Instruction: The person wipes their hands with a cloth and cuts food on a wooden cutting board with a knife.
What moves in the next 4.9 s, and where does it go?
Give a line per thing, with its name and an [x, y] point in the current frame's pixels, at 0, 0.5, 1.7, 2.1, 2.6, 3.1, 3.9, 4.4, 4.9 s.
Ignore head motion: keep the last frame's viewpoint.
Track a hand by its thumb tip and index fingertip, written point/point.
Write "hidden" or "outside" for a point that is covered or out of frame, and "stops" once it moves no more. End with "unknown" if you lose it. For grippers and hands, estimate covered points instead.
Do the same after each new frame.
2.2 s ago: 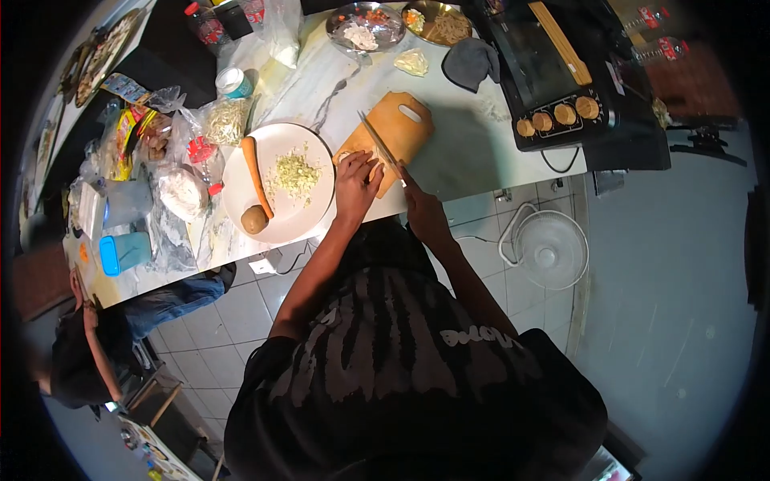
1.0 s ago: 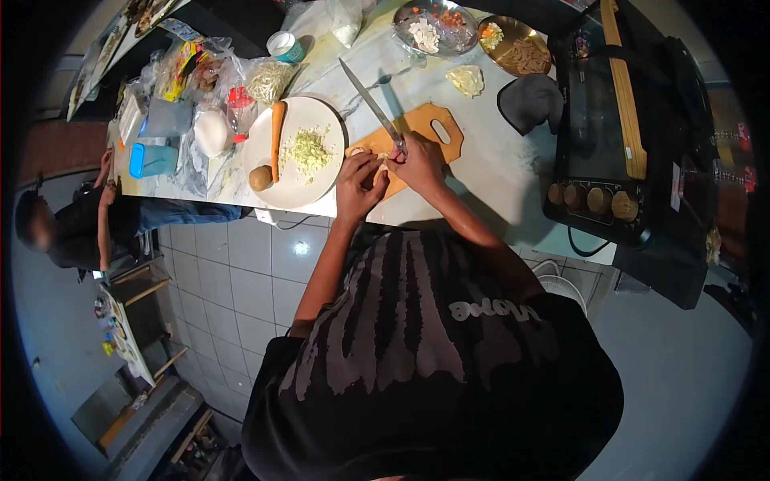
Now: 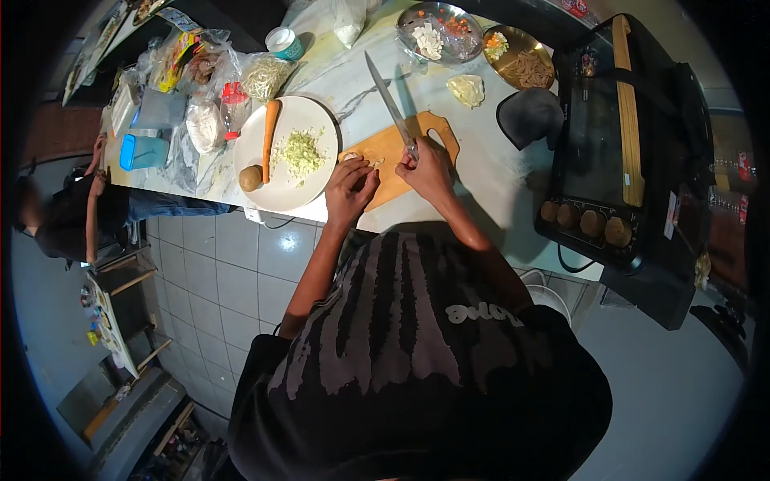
large kitchen knife: [395, 112] [402, 111] [395, 121] [431, 133] [440, 179] [451, 197] [462, 190] [450, 190] [460, 182]
left hand: [374, 170]/[370, 166] [378, 176]/[364, 172] [390, 167]/[390, 159] [389, 177]/[384, 166] [391, 169]/[389, 156] [413, 185]/[416, 169] [422, 161]/[418, 157] [414, 163]/[405, 153] [409, 138]/[403, 137]
right hand: [396, 160]/[406, 151] [409, 160]/[416, 151] [417, 153]/[424, 146] [440, 168]/[448, 168] [454, 208]/[455, 190] [467, 228]/[466, 207] [472, 221]/[474, 202] [465, 221]/[462, 201] [473, 215]/[470, 198]

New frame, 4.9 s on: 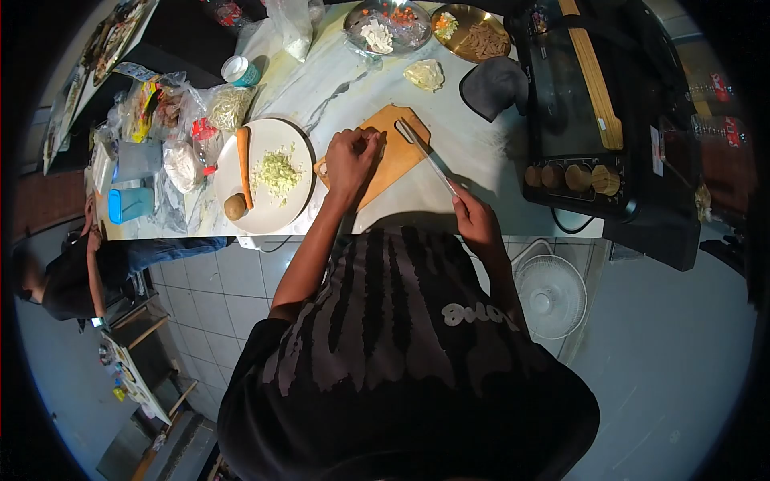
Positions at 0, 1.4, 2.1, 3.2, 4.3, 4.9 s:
large kitchen knife: [436, 166] [419, 165] [420, 160] [419, 168] stops
left hand: [376, 135]/[371, 135] [376, 166]/[383, 146] [375, 165]/[382, 146] [376, 166]/[382, 149] stops

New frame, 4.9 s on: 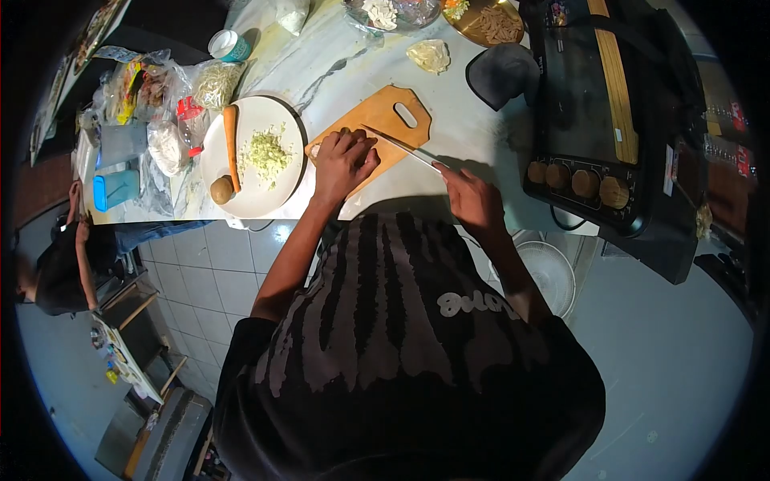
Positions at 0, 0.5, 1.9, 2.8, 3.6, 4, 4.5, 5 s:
large kitchen knife: [415, 153] [417, 155] [411, 148] [411, 153] [401, 149] stops
left hand: [371, 149]/[375, 137] [371, 151]/[373, 138] [371, 151]/[374, 139] [372, 150]/[371, 144] [369, 150]/[368, 147] [369, 151]/[359, 149] [370, 147]/[332, 117] [372, 149]/[336, 118]
right hand: [451, 181]/[438, 160] [452, 180]/[442, 165] [450, 173]/[435, 153] [446, 177]/[435, 163] [437, 174]/[424, 152] [433, 177]/[423, 161] stops

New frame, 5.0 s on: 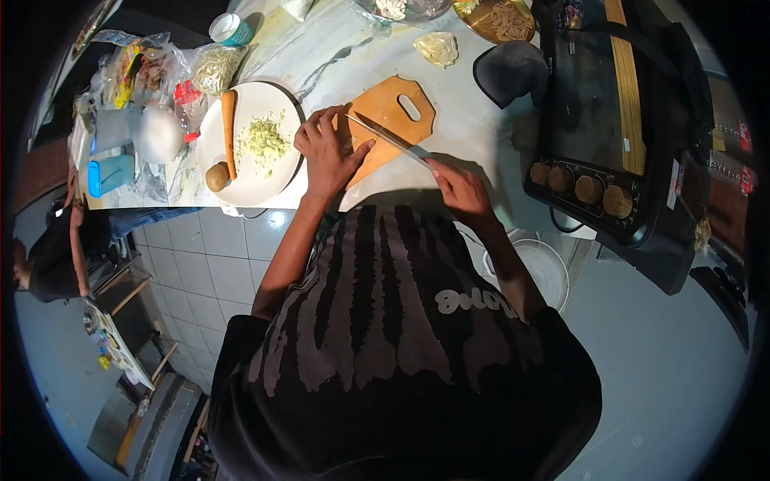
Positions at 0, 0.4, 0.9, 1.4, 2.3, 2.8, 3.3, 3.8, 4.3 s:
large kitchen knife: [404, 147] [401, 152] [397, 148] [407, 131] [413, 136] [404, 148] [403, 141] [417, 142] [427, 160]
left hand: [373, 141]/[338, 107] [373, 140]/[339, 108] [372, 141]/[339, 117] [368, 137]/[363, 130] [356, 130]/[357, 107] [371, 149]/[373, 134] [373, 143]/[371, 137] [375, 130]/[367, 126] [398, 168]/[402, 129]
right hand: [436, 170]/[428, 156] [432, 176]/[424, 166] [430, 177]/[421, 156] [436, 164]/[429, 147] [439, 167]/[436, 152] [437, 176]/[428, 159] [440, 168]/[427, 146] [441, 157]/[434, 169] [438, 162]/[435, 190]

